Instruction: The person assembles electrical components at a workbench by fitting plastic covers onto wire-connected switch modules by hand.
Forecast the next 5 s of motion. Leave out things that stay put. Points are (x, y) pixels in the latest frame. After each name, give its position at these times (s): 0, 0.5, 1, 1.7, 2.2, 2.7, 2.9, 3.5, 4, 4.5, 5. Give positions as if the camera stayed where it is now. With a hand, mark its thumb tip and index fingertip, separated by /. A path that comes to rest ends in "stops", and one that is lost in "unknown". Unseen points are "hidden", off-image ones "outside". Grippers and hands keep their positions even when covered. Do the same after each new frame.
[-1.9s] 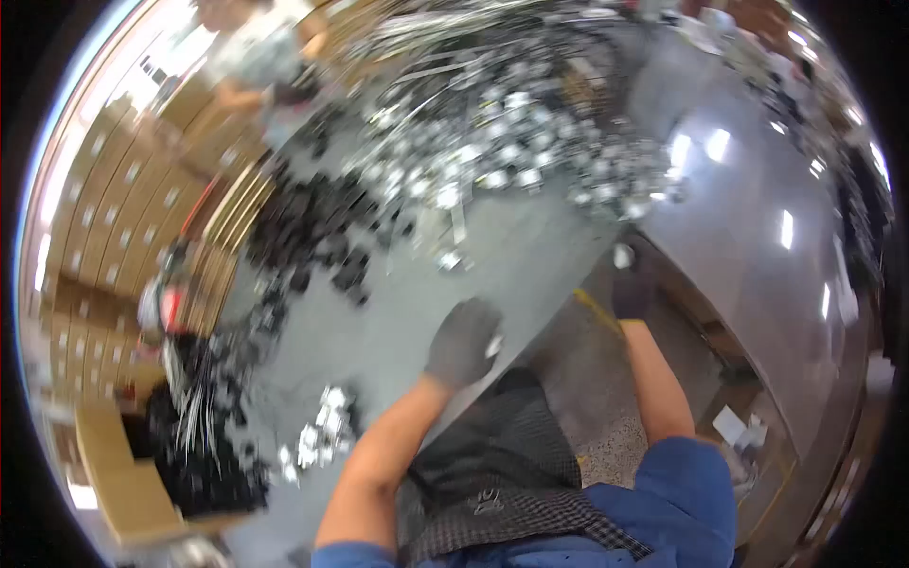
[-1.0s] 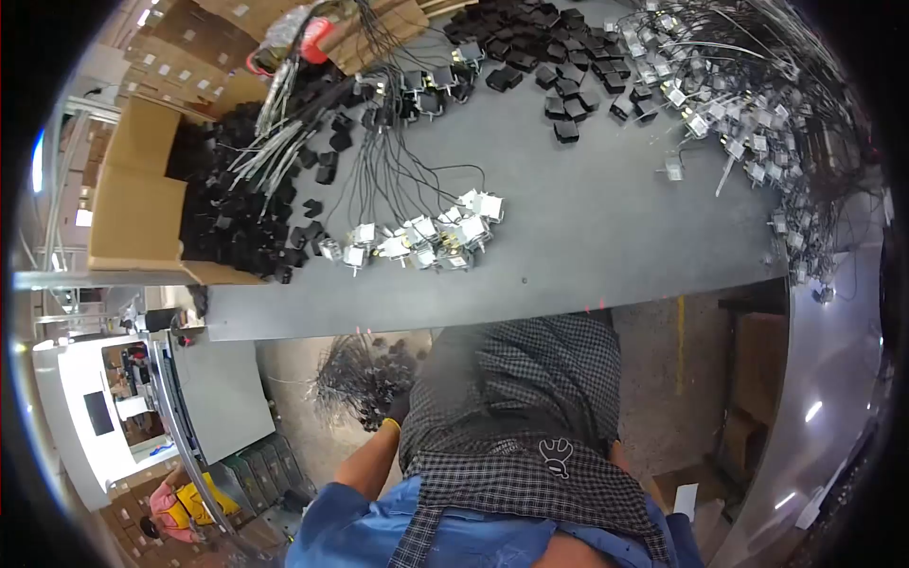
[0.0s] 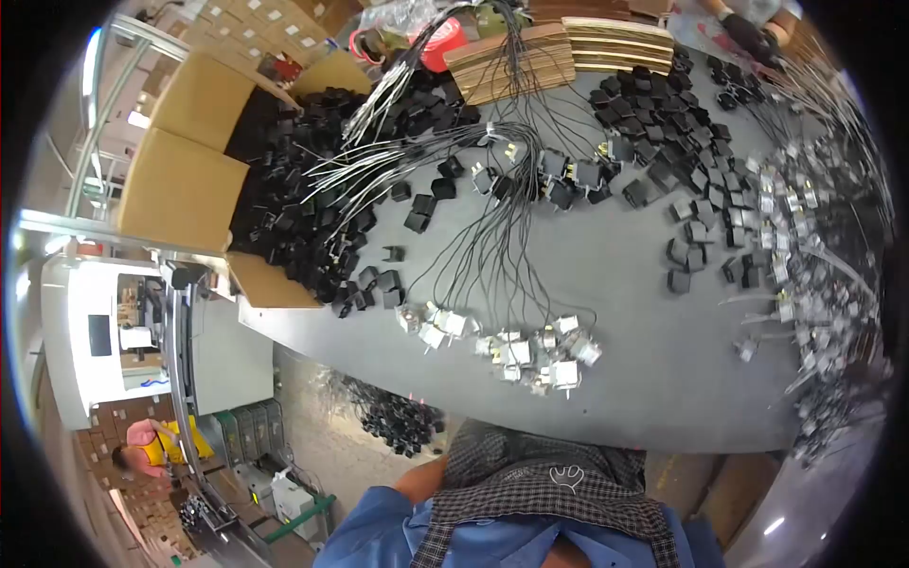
bundle of wired switch modules: (504, 227) (504, 227) (510, 230) (525, 267) (554, 277) (571, 247) (567, 254) stops
silver wired switch module: hidden hidden hidden hidden hidden hidden (488, 384) (479, 382) (439, 377) (465, 407) (466, 410)
black plastic cover: hidden hidden hidden hidden hidden hidden hidden hidden (720, 382) (538, 396) (491, 408)
left hand: (498, 405)/(496, 402) (430, 418)/(428, 396) (519, 218)/(496, 204) (575, 327)/(539, 324) (586, 286)/(580, 291) (575, 251)/(554, 236) (492, 293)/(477, 262) (490, 384)/(476, 360) (438, 378)/(445, 348) (456, 406)/(470, 368) (463, 426)/(476, 384)
right hand: (655, 487)/(659, 474) (649, 464)/(654, 462) (706, 420)/(696, 405) (705, 411)/(693, 399) (701, 416)/(693, 401) (709, 343)/(717, 325) (693, 301)/(705, 280) (689, 319)/(698, 292) (710, 374)/(722, 353) (562, 391)/(538, 373) (484, 406)/(482, 385)

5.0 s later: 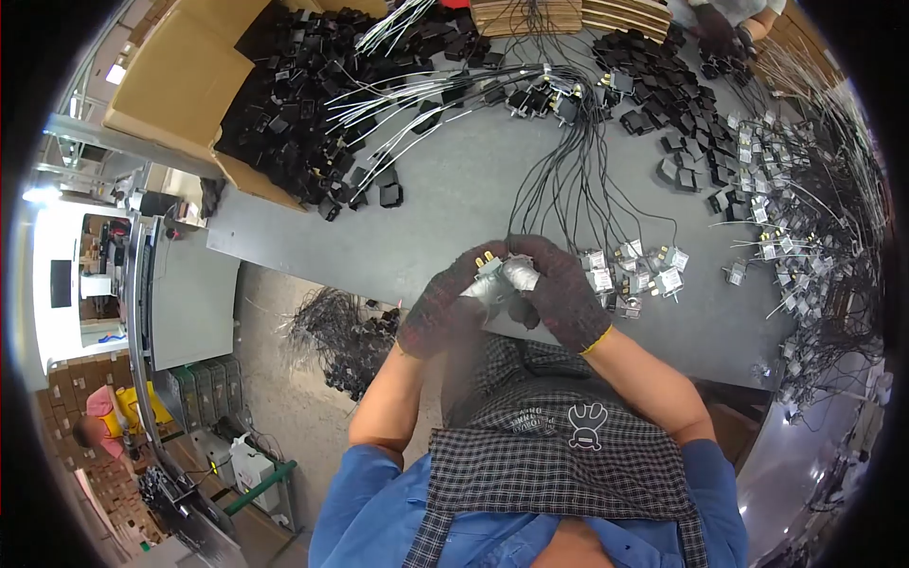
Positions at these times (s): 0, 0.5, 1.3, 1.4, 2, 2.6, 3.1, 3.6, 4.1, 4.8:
silver wired switch module: (491, 275) (490, 273) (510, 280) (513, 281) (510, 288) (504, 271) (475, 265) (448, 251) (426, 240) (426, 240)
black plastic cover: (517, 277) (508, 271) (519, 281) (522, 282) (515, 291) (491, 277) (473, 267) (449, 253) (429, 241) (429, 241)
silver wired switch module: hidden hidden hidden hidden hidden hidden hidden (502, 272) (502, 272) (443, 251)
black plastic cover: hidden hidden hidden hidden hidden hidden hidden hidden (663, 185) (548, 271)
left hand: (491, 291)/(498, 254) (476, 293)/(474, 255) (471, 279)/(473, 251) (442, 271)/(442, 246) (437, 261)/(448, 243) (510, 239)/(518, 241) (491, 217)/(497, 220) (435, 192)/(432, 174) (501, 277)/(493, 228) (438, 221)/(446, 227)
right hand: (513, 269)/(505, 255) (505, 265)/(502, 244) (501, 222)/(471, 261) (509, 218)/(474, 267) (507, 227)/(484, 268) (482, 287)/(487, 292) (506, 287)/(513, 247) (676, 173)/(667, 152) (668, 179)/(674, 161) (547, 289)/(544, 252)

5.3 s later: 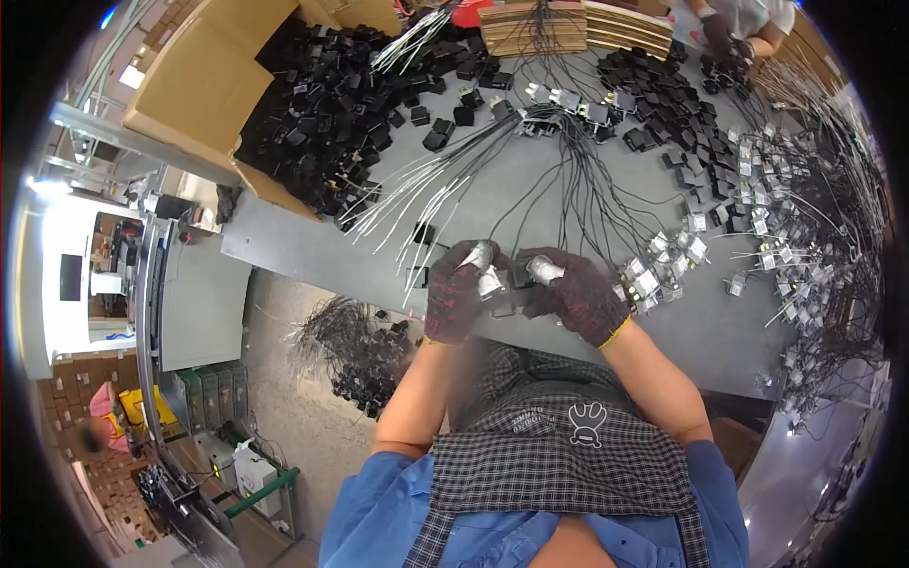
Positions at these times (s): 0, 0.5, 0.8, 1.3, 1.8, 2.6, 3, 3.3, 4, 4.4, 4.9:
silver wired switch module: (439, 253) (439, 253) (439, 253) (439, 253) (439, 253) (439, 253) (439, 253) (439, 253) (483, 270) (468, 242) (455, 246)
black plastic cover: (442, 254) (442, 254) (442, 254) (442, 254) (442, 254) (442, 254) (442, 254) (442, 254) (490, 273) (473, 242) (457, 248)
silver wired switch module: (490, 281) (482, 288) (493, 284) (491, 282) (496, 286) (497, 286) (515, 294) (514, 292) (493, 299) stops
black plastic cover: (523, 271) (515, 276) (519, 277) (519, 273) (517, 278) (510, 289) (522, 295) (520, 294) (496, 301) stops
left hand: (484, 250)/(496, 249) (479, 289)/(476, 269) (484, 282)/(483, 262) (479, 285)/(481, 262) (480, 292)/(483, 268) (486, 299)/(489, 269) (499, 303)/(504, 274) (491, 299)/(504, 270) (439, 246)/(427, 221) (421, 257)/(410, 242) (368, 282)/(351, 270)
right hand: (539, 262)/(522, 258) (524, 261)/(511, 267) (525, 258)/(507, 262) (516, 259)/(505, 284) (511, 259)/(508, 281) (499, 276)/(497, 291) (491, 236)/(467, 269) (482, 243)/(463, 269) (457, 242)/(453, 247) (447, 204)/(441, 216) (456, 202)/(453, 203)

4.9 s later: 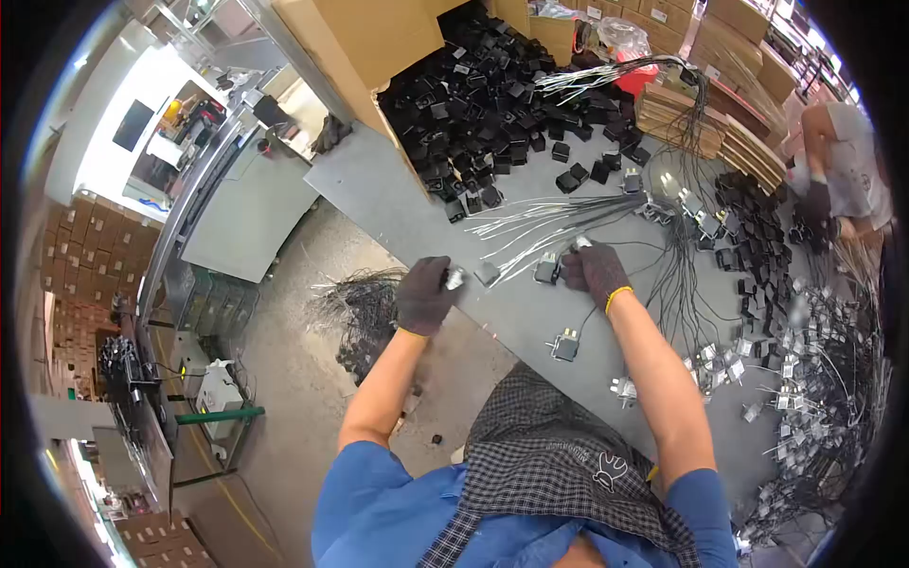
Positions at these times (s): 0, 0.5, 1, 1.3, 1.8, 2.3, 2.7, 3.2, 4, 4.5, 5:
silver wired switch module: hidden hidden hidden hidden hidden hidden (627, 385) (627, 385) (617, 381) (615, 380) (592, 365)
black plastic cover: hidden hidden hidden hidden hidden hidden hidden hidden hidden (649, 389) (640, 372)
black plastic cover: hidden hidden hidden hidden hidden hidden (742, 412) (727, 430) stops
left hand: (463, 281)/(452, 262) (491, 281)/(488, 258) (468, 266)/(456, 245) (438, 261)/(418, 239) (627, 396)/(649, 362) (680, 423)/(692, 396) (633, 391)/(639, 377) (621, 436)/(647, 401) (623, 401)/(621, 367) (623, 399)/(622, 359) (597, 377)/(591, 352)
right hand: (574, 248)/(569, 247) (575, 270)/(571, 268) (587, 275)/(585, 275) (607, 285)/(599, 281) (649, 362)/(622, 345) (724, 403)/(710, 390) (737, 402)/(750, 407) (616, 418)/(619, 396) (656, 390)/(656, 380) (674, 383)/(656, 374) (659, 373)/(647, 362)

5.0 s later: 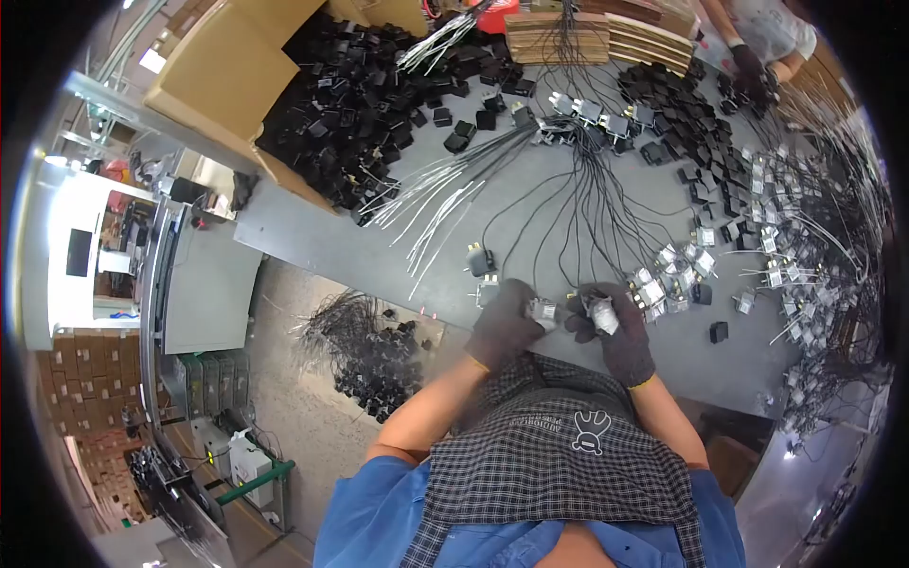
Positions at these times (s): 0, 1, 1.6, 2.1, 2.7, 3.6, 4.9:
silver wired switch module: (541, 311) (522, 307) (523, 312) (528, 311) (535, 318) (543, 308) hidden
black plastic cover: (579, 304) (558, 296) (535, 308) (537, 309) (542, 319) hidden hidden
silver wired switch module: (589, 294) (589, 294) (589, 294) (589, 294) (589, 294) (589, 294) (512, 281)
left hand: (544, 324)/(528, 300) (514, 310)/(519, 285) (518, 327)/(512, 294) (524, 323)/(526, 289) (464, 304)/(472, 279) (523, 306)/(511, 274) (504, 272)/(514, 271)
right hand: (599, 299)/(585, 291) (562, 295)/(552, 292) (535, 310)/(530, 313) (525, 288)/(515, 302) (523, 275)/(515, 300) (548, 306)/(547, 285) (702, 298)/(720, 279)

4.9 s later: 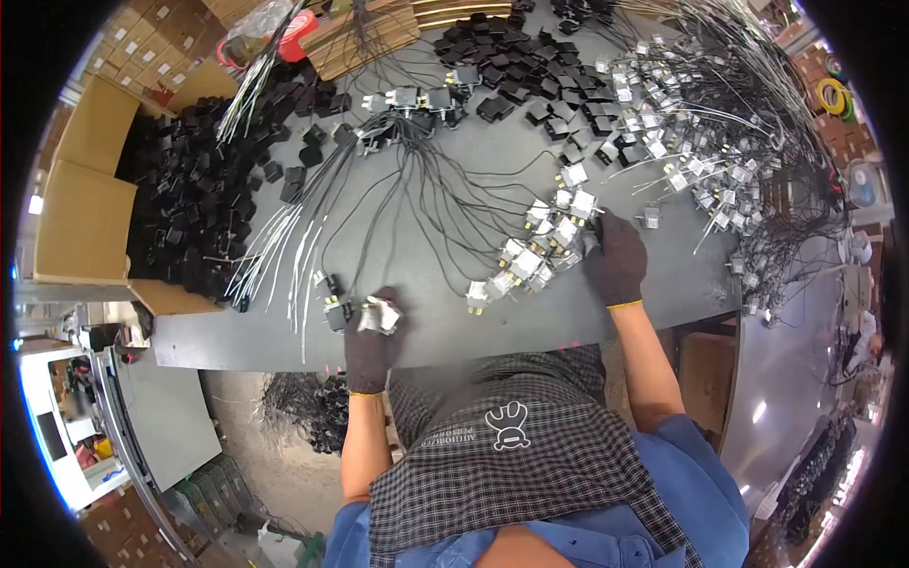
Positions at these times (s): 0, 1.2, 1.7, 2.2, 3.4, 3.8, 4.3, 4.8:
black plastic cover: (596, 230) (397, 300) (397, 317) (391, 325) hidden hidden hidden hidden
silver wired switch module: (479, 294) (479, 294) hidden hidden (462, 308) (387, 335) (396, 341) (385, 343)
black plastic cover: (622, 263) (622, 263) (622, 263) (622, 263) (610, 282) (519, 292) (429, 335) (411, 328)
left hand: (373, 306)/(385, 298) (375, 325)/(382, 306) (387, 329)/(384, 304) (389, 338)/(387, 302) (475, 327)/(451, 292) (389, 328)/(376, 306) (405, 354)/(402, 317) (396, 346)/(389, 319)
right hand: (596, 237)/(607, 210) (407, 280)/(401, 303) (400, 307)/(402, 320) (358, 287)/(347, 312) (599, 287)/(611, 265) (507, 310)/(509, 276) (438, 323)/(422, 306) (417, 328)/(412, 320)

